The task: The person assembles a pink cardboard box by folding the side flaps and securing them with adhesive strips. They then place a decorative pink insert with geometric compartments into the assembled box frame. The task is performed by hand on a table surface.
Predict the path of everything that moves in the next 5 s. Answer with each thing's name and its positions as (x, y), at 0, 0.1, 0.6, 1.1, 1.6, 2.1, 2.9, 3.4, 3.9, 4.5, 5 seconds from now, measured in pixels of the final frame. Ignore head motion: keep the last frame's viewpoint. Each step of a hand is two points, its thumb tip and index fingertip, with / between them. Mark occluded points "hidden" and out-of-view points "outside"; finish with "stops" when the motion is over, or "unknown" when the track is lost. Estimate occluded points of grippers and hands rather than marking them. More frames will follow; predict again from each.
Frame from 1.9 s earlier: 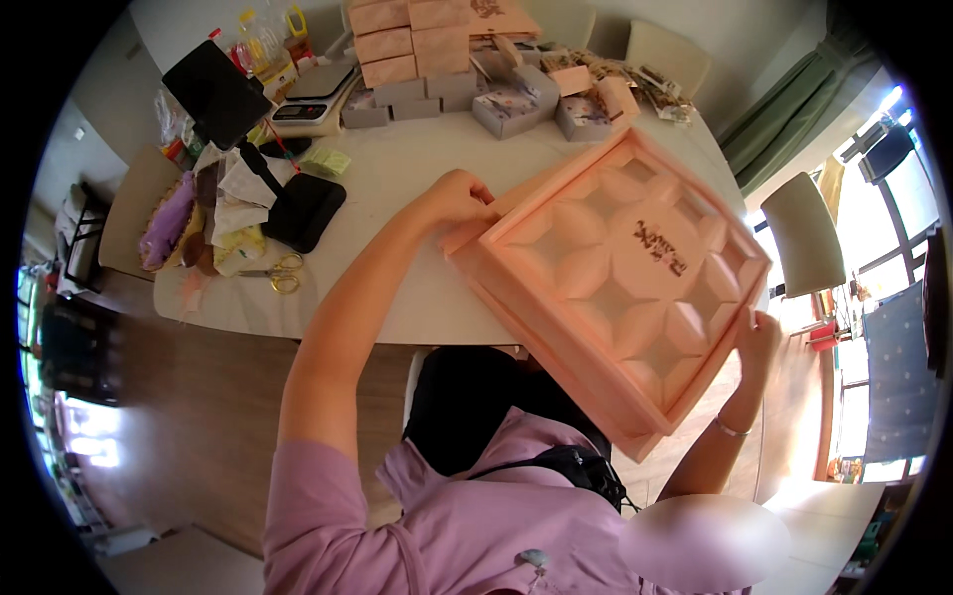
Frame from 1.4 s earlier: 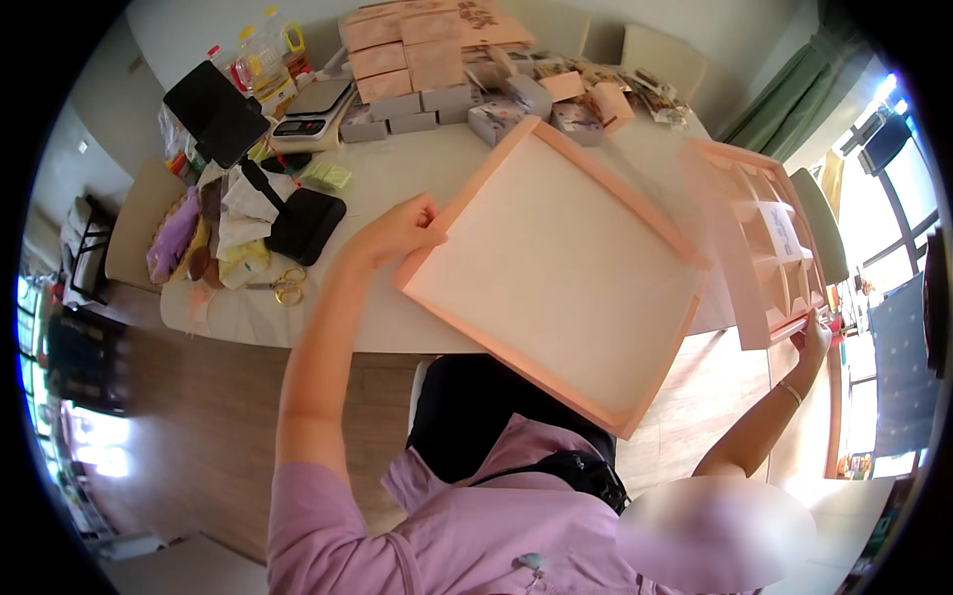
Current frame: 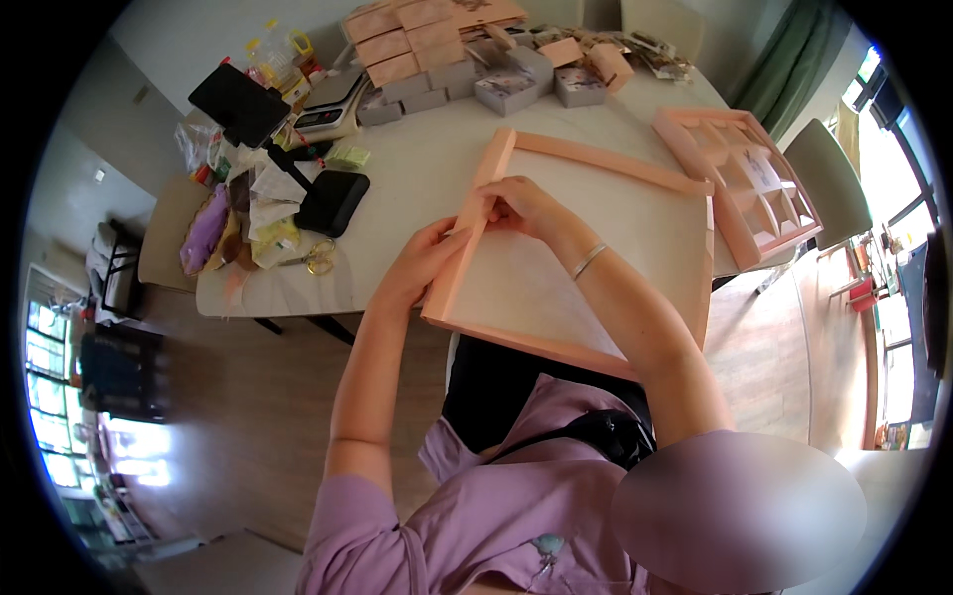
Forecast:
pink-rimmed shallow box tray: (584, 245) (585, 247) (585, 253) (588, 262) (547, 240) (514, 221) (519, 198) (523, 199) (523, 198) (528, 194) (553, 197)
left hand: (468, 232)/(472, 221) (471, 229)/(475, 224) (472, 243)/(476, 231) (482, 277)/(474, 230) (520, 392)/(519, 354) (449, 354)/(436, 300) (508, 312)/(500, 284) (503, 303)/(488, 277) (502, 302)/(466, 272) (506, 303)/(475, 283) (507, 306)/(483, 265)
right hand: (478, 187)/(480, 193) (482, 189)/(481, 193) (481, 198)/(494, 207) (472, 205)/(492, 235) (487, 333)/(472, 310) (544, 336)/(544, 315) (540, 293)/(549, 278) (622, 305)/(624, 283) (626, 310)/(631, 282) (599, 311)/(614, 294) (513, 272)/(512, 277)

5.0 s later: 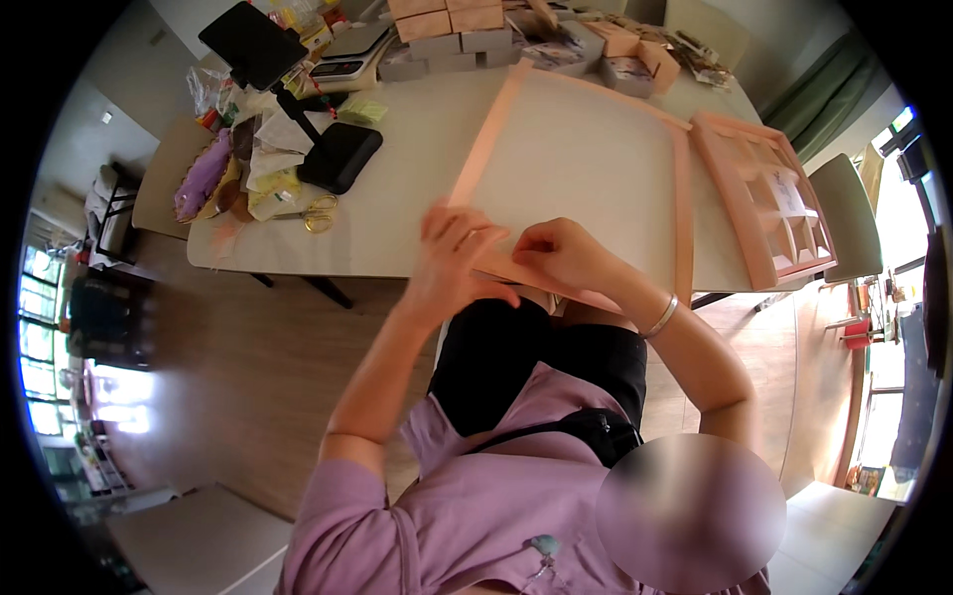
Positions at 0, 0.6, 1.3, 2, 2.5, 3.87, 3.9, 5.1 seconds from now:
pink-rimmed shallow box tray: (578, 181) (572, 188) (578, 193) (590, 191) (588, 182) (566, 190) stops
left hand: (514, 290)/(494, 244) (467, 289)/(463, 247) (461, 322)/(474, 270) (474, 260)/(464, 243) (463, 246)/(459, 238) (444, 264)/(453, 267) (444, 264)/(453, 267) (474, 304)/(458, 296)
right hand: (524, 255)/(521, 259) (520, 259)/(527, 266) (487, 282)/(489, 286) (482, 239)/(480, 228) (471, 247)/(466, 242) (486, 264)/(491, 268) (486, 264)/(491, 268) (507, 302)/(511, 294)

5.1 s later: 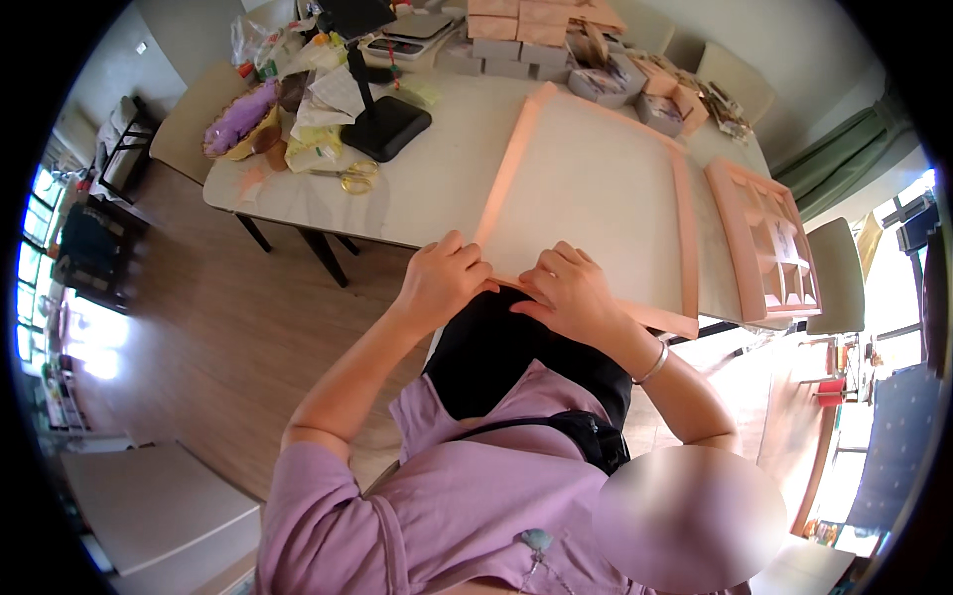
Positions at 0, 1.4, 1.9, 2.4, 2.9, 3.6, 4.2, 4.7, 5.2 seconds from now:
pink geometric compartment insert: (767, 241) (768, 244) (781, 220) (652, 204) (634, 204) (634, 209) (633, 213) (627, 222) (645, 252)
pink-rimmed shallow box tray: (593, 199) (591, 204) (616, 223) (599, 231) (596, 237) (609, 234) (620, 233) (621, 234) (644, 269)
left hand: (492, 289)/(480, 278) (563, 311)/(556, 304) (581, 319)/(576, 310) (590, 319)/(582, 307) (588, 320)/(582, 313) (593, 321)/(591, 310) (576, 304)/(590, 286) (543, 273)/(564, 252) (551, 254)/(544, 211)
right hand: (526, 291)/(530, 285) (744, 279)/(757, 275) (768, 293)/(779, 294) (653, 321)/(660, 317) (641, 331)/(646, 313) (574, 274)/(566, 266) (671, 292)/(666, 282) (757, 244)/(751, 236) (721, 363)/(743, 341)

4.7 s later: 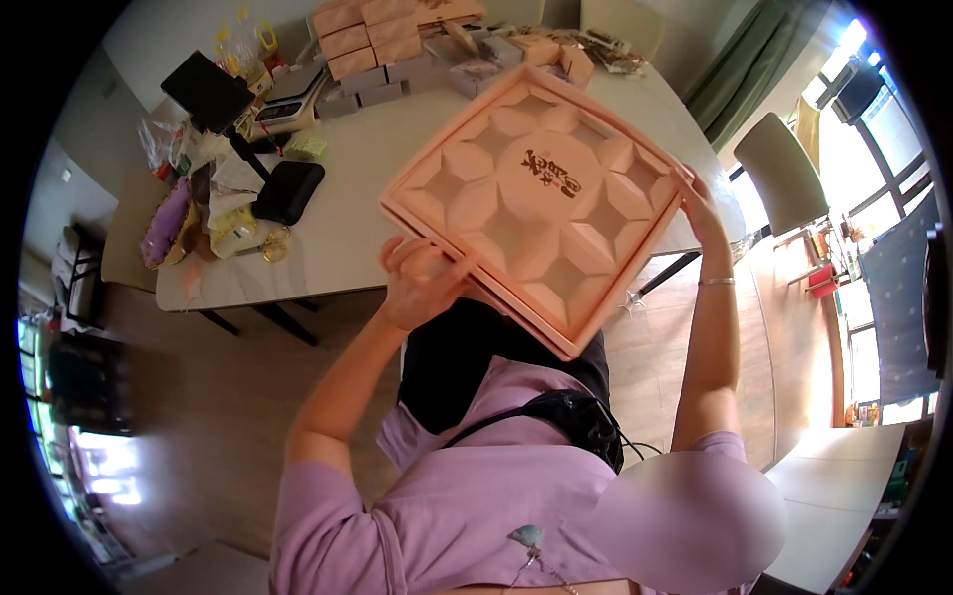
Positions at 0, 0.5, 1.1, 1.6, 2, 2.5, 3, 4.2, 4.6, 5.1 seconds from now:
pink geometric compartment insert: (539, 198) (568, 221) (531, 195) (504, 172) (504, 163) (484, 164) (485, 171) (477, 187) (482, 181) (619, 76)
pink-rimmed shallow box tray: (530, 213) (562, 237) (534, 215) (505, 197) (503, 186) (486, 188) (488, 193) (488, 210) (484, 200) (494, 199)
left hand: (464, 277)/(471, 251) (463, 257)/(445, 219) (416, 168)/(391, 140) (485, 293)/(474, 262) (483, 265)/(478, 259) (432, 251)/(417, 224) (412, 262)/(373, 223) (324, 279)/(323, 249) (385, 305)/(323, 259) (431, 306)/(397, 263)
right hand: (678, 170)/(671, 165) (680, 300)/(697, 270) (553, 365)/(548, 318) (589, 276)/(578, 251) (618, 155)/(615, 138) (597, 167)/(591, 156) (613, 180)/(598, 187) (638, 280)/(644, 264) (554, 284)/(563, 266) (697, 209)/(717, 198)

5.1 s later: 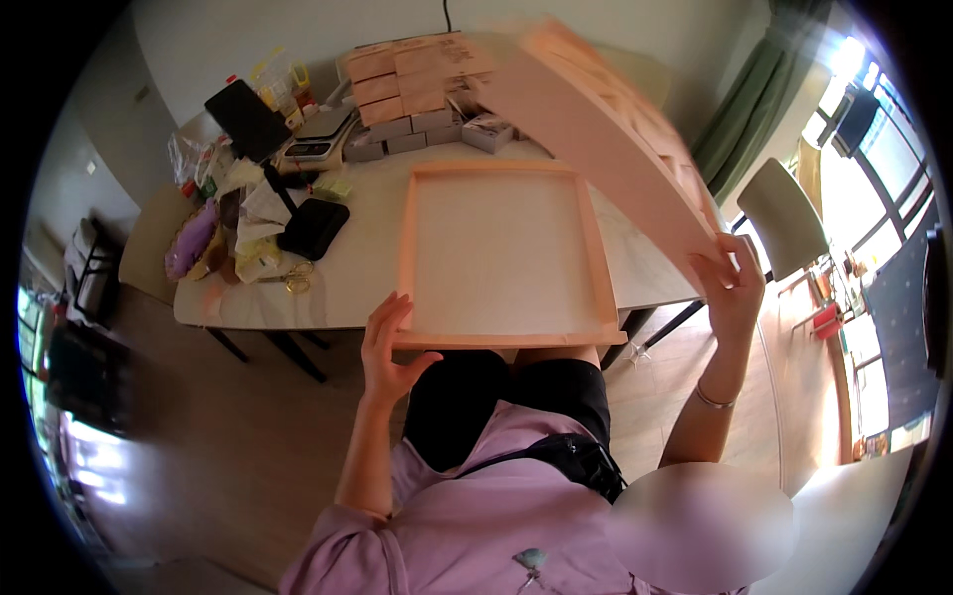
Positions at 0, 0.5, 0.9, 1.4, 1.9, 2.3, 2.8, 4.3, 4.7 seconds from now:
pink geometric compartment insert: (618, 134) (682, 212) stops
left hand: (441, 347)/(411, 305) (432, 349)/(410, 319) (437, 354)/(407, 331) (418, 352)/(391, 328) (457, 361)/(443, 318) (576, 373)/(585, 350) (586, 370)/(591, 355) (584, 359)/(583, 335) (586, 358)/(581, 336)
right hand: (690, 256)/(708, 244) (695, 268)/(699, 249) (666, 309)/(665, 301) (616, 337)/(597, 326) (606, 337)/(588, 327) (596, 341)/(586, 336) (606, 343)/(599, 336) (608, 324)/(618, 334) (607, 340)/(612, 344)

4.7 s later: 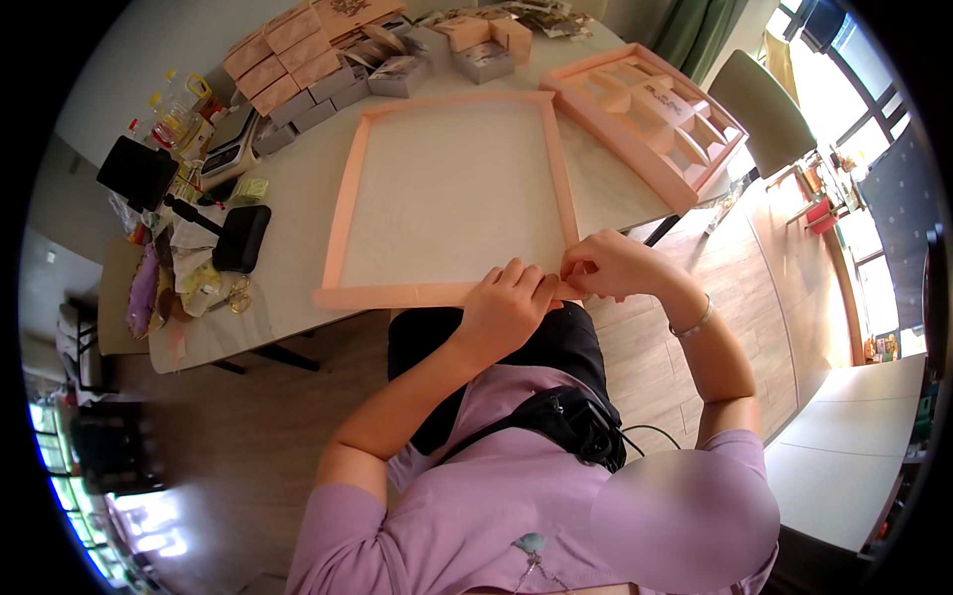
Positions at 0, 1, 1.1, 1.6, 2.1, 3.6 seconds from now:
pink-rimmed shallow box tray: (454, 193) (449, 188) (451, 189) (449, 187) (457, 185) (428, 213)
left hand: (556, 304)/(546, 282) (533, 287)/(523, 273) (497, 271)/(484, 264) (492, 273)/(478, 280) (491, 289)/(489, 278) (391, 350)/(397, 339)
right hand: (577, 281)/(584, 284) (577, 285)/(576, 284) (582, 283)/(578, 281) (568, 283)/(570, 281) (586, 269)/(577, 264) (460, 348)/(444, 341)

